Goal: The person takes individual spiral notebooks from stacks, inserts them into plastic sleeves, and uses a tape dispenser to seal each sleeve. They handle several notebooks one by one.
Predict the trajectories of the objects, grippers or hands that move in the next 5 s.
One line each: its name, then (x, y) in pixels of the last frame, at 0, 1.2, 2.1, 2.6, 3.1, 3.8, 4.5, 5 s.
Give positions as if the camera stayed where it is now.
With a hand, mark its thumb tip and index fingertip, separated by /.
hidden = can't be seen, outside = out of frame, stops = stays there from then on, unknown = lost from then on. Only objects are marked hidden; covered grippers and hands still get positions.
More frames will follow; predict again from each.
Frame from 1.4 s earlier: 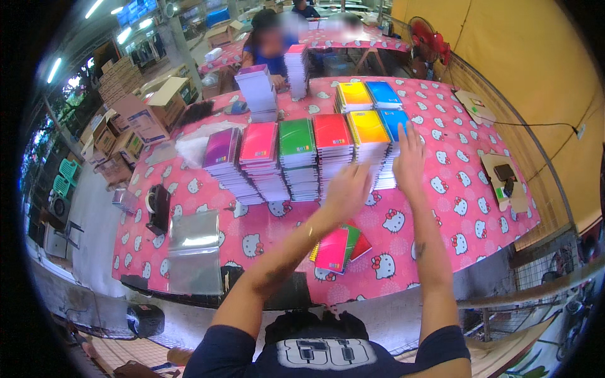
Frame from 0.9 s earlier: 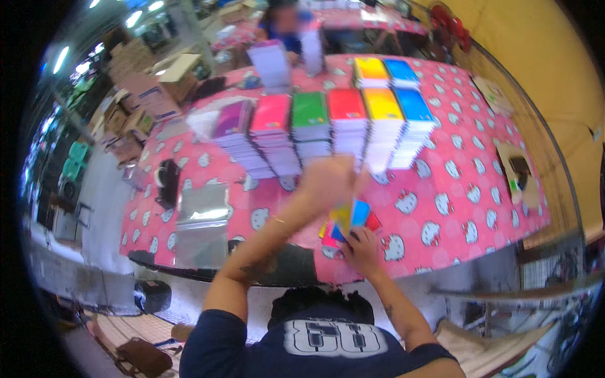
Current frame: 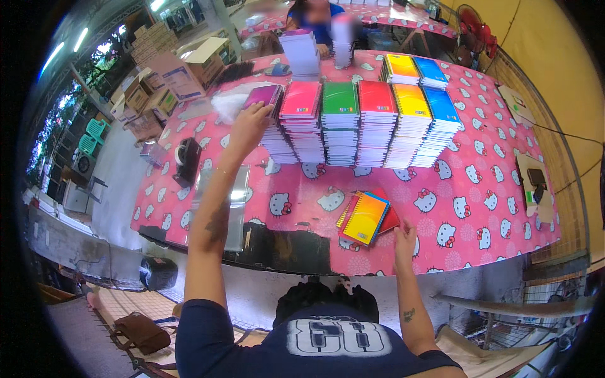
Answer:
purple spiral notebook: (262, 99) (379, 221) (349, 173) (330, 186) (356, 218) (391, 243) (413, 241) (392, 246)
purple spiral notebook: hidden (392, 204) (387, 217) (378, 229) (399, 221) (408, 218) (403, 216) (400, 207)
purple spiral notebook: hidden (390, 181) hidden hidden hidden hidden (437, 251) (437, 251)
left hand: (267, 116)/(270, 102) (381, 212)/(381, 202) (353, 190)/(353, 183) (344, 201)/(345, 193) (371, 263)/(377, 228) (389, 212)/(389, 208) (404, 221)/(408, 212) (392, 220)/(396, 214)
right hand: (397, 228)/(406, 219) (389, 207)/(393, 201) (383, 221)/(395, 217) (370, 233)/(385, 232) (395, 229)/(408, 228) (408, 230)/(416, 223) (404, 231)/(412, 216) (400, 229)/(404, 215)

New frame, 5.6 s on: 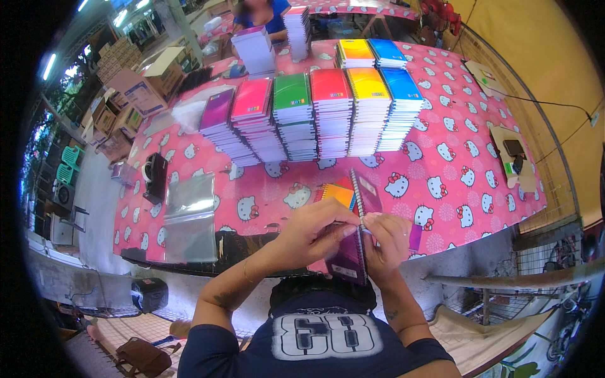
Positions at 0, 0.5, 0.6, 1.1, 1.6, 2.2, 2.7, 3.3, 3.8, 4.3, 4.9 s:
purple spiral notebook: (347, 255) (342, 265) (340, 271) (351, 265) (352, 271) (334, 269) (322, 266) (322, 185) (343, 207) stops
purple spiral notebook: (367, 198) (373, 197) (377, 195) (351, 218) (357, 220) (369, 237) (371, 237) (395, 228) (399, 227) (376, 210) (363, 256)
purple spiral notebook: (412, 237) (412, 237) (412, 237) (412, 237) (412, 237) (412, 237) (412, 237) (412, 237) (412, 237) (412, 237) (401, 231)
left hand: (350, 229)/(354, 222) (350, 233)/(353, 226) (351, 231)/(353, 225) (350, 232)/(353, 226) (350, 236)/(354, 231) (349, 233)/(351, 228) (345, 220)/(345, 218) (314, 182)/(316, 175) (343, 242)/(349, 226) (364, 239)/(366, 216) (367, 254)/(373, 238)
right hand: (363, 228)/(365, 219) (362, 231)/(366, 228) (360, 232)/(366, 228) (357, 236)/(363, 228) (362, 241)/(368, 234) (359, 243)/(365, 232) (357, 238)/(364, 228) (408, 219)/(411, 212) (411, 220)/(416, 213) (391, 203)/(386, 199) (401, 240)/(406, 221)

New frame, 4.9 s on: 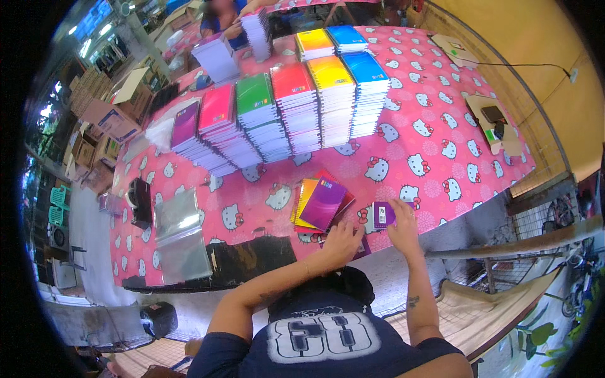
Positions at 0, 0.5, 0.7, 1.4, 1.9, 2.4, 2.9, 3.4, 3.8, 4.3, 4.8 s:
bundle of assorted spiral notebooks: (321, 205) (321, 205) (321, 205) (321, 205) (321, 205) (321, 205) (308, 210) (311, 209) (298, 232) (254, 242) (258, 248)
purple spiral notebook: (354, 246) (319, 199) (316, 199) hidden hidden hidden hidden hidden hidden hidden hidden
purple spiral notebook: (388, 215) (399, 218) (363, 206) (321, 202) (321, 202) (321, 202) (302, 212) (311, 208) (302, 232) hidden hidden
left hand: (358, 243)/(360, 226) (308, 226)/(319, 215) (314, 221)/(319, 203) (184, 125)/(173, 125) (149, 110)/(147, 113) (230, 132)/(227, 130) (301, 206)/(287, 194) (311, 203)/(300, 200) (276, 249)/(273, 231) (264, 258)/(246, 226) (270, 267)/(248, 234)
right hand: (390, 224)/(391, 204) (404, 227)/(407, 214) (378, 211)/(378, 199) (352, 202)/(362, 192) (356, 203)/(364, 194) (353, 199)/(358, 196) (335, 188)/(339, 186) (321, 196)/(324, 202) (299, 216)/(299, 214) (260, 259)/(271, 216) (257, 268)/(265, 226)

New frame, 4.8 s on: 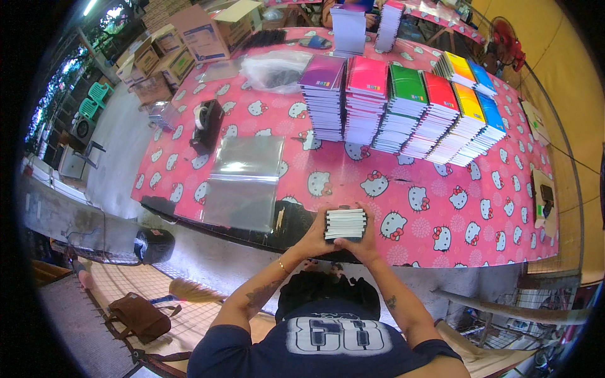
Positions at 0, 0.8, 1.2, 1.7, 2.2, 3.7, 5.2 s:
bundle of assorted spiral notebooks: (345, 225) (349, 228) (255, 202) (226, 182) (220, 193) (258, 174) (253, 172)
clear plastic sleeve: (244, 181) (244, 181) (244, 181) (244, 181) (242, 179) (367, 204) (367, 204)
left hand: (344, 247)/(336, 207) (355, 248)/(349, 206) (253, 191)/(245, 189) (221, 171)/(228, 177) (213, 181)/(221, 186) (255, 163)/(247, 172) (230, 206)/(232, 200)
right hand: (333, 244)/(357, 206) (336, 247)/(350, 212) (296, 213)/(307, 182) (274, 189)/(292, 167) (277, 165)/(282, 165) (278, 181)/(290, 167) (269, 218)/(271, 214)

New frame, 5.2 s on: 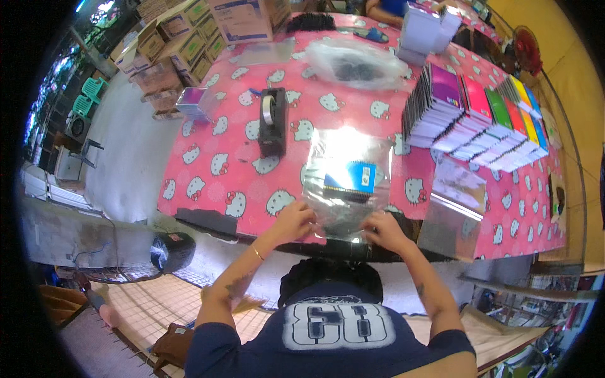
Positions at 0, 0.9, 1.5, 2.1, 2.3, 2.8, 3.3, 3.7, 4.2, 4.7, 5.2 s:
left hand: (314, 216)/(314, 209) (320, 186)/(316, 182) (319, 174)/(314, 180) (322, 164)/(320, 172) (328, 151)/(325, 152) (348, 146)/(350, 138) (348, 155)/(350, 150) (351, 181)/(353, 176) (353, 186)/(356, 171) (265, 134)/(266, 138) (293, 156)/(292, 158)
right hand: (365, 227)/(365, 222) (389, 188)/(395, 182) (385, 196)/(385, 192) (355, 194)/(364, 180) (334, 201)/(341, 181) (331, 201)/(337, 181) (327, 201)/(337, 182) (333, 205)/(340, 184) (361, 194)/(359, 175) (358, 197)/(359, 182) (359, 197)/(361, 184)

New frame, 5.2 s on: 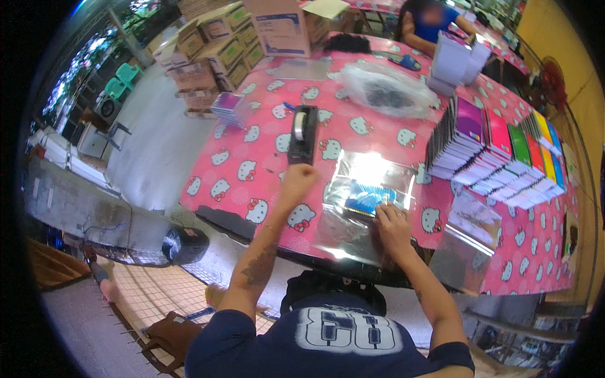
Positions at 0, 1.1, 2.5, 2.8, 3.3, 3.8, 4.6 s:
black smartphone: hidden hidden (574, 236) (566, 234) (568, 232) (556, 232) (550, 237)
left hand: (319, 174)/(317, 175) (395, 280)/(395, 276) (501, 280)/(504, 272) (495, 276)/(496, 268) stops
right hand: (376, 220)/(379, 208) outside (570, 222)/(573, 234) (570, 225)/(575, 232) (566, 230)/(575, 230) (550, 239)/(559, 229) (553, 233)/(557, 230)

